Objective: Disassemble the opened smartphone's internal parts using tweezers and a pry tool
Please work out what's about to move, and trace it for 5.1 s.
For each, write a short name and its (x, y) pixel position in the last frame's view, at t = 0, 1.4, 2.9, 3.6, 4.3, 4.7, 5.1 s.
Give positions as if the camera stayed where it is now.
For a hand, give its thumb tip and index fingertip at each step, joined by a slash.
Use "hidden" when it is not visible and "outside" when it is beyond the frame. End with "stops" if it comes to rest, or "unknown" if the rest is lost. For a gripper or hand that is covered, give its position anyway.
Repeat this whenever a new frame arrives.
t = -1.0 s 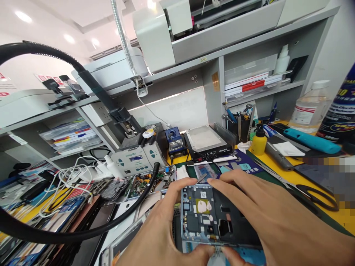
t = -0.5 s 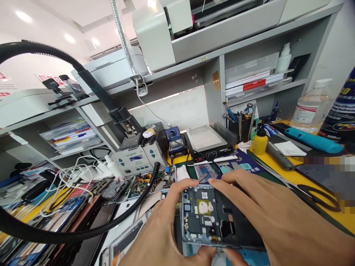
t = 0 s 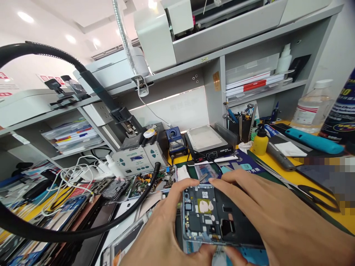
left hand: (198, 242)/(199, 185) (198, 239)/(193, 178) (210, 244)/(210, 194) (204, 251)/(210, 191) (209, 252)/(209, 193) (208, 249)/(210, 193) (202, 247)/(208, 196)
right hand: (236, 229)/(211, 190) (241, 225)/(211, 187) (250, 249)/(210, 206) (238, 244)/(209, 205) (236, 245)/(210, 201) (237, 245)/(211, 204) (234, 253)/(208, 205)

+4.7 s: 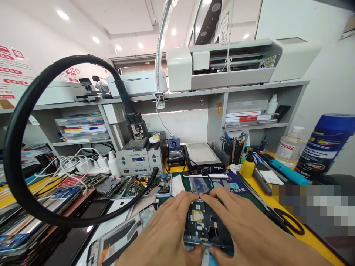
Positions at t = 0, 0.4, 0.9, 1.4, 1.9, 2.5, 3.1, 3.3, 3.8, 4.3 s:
opened smartphone with blue frame: (209, 225) (209, 227) (211, 235) (221, 237) stops
gold-handled pry tool: hidden hidden (221, 202) (214, 200) (225, 184) (217, 211) (216, 218) stops
left hand: (194, 248)/(202, 200) (189, 247)/(200, 202) (187, 224)/(196, 217) (194, 226)/(198, 213) (202, 263)/(198, 211) (195, 256)/(192, 217) (198, 254)/(188, 229) stops
right hand: (219, 246)/(201, 210) (216, 253)/(199, 211) (233, 177)/(235, 177) (226, 198)/(230, 199) (249, 190)/(241, 189) (214, 230)/(220, 237) (216, 240)/(212, 243) (215, 240)/(211, 242) (215, 240)/(211, 241) (215, 241)/(213, 244)

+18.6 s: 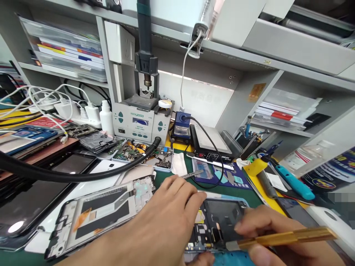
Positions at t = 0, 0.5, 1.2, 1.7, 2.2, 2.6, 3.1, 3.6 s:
gold-handled pry tool: hidden (255, 224) outside hidden hidden hidden hidden hidden
left hand: (205, 253)/(206, 203) (205, 219)/(219, 207) (299, 190)/outside (302, 211)/(262, 246) (288, 194)/(282, 196) (259, 191)/(252, 185) (251, 184)/(246, 181) (275, 197)/(263, 188)

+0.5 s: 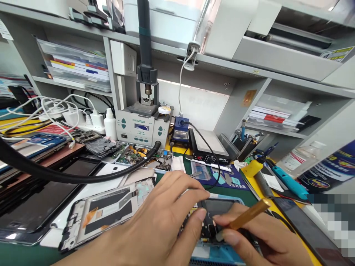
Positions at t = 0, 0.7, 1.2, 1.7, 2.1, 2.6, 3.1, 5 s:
gold-handled pry tool: (245, 217) outside hidden hidden hidden hidden hidden (220, 255)
left hand: (200, 213)/(213, 202) (272, 182)/(263, 242) (275, 200)/(243, 228) (270, 188)/(269, 191) (249, 188)/(244, 184) (241, 181)/(238, 180) (261, 191)/(253, 186) (252, 184)/(258, 203)
right hand: (221, 230)/(215, 223) (240, 247)/(239, 247) (303, 206)/(246, 190) (261, 208)/(244, 249) (245, 194)/(236, 238) (239, 192)/(229, 234) (238, 187)/(223, 221) (176, 158)/(176, 154)

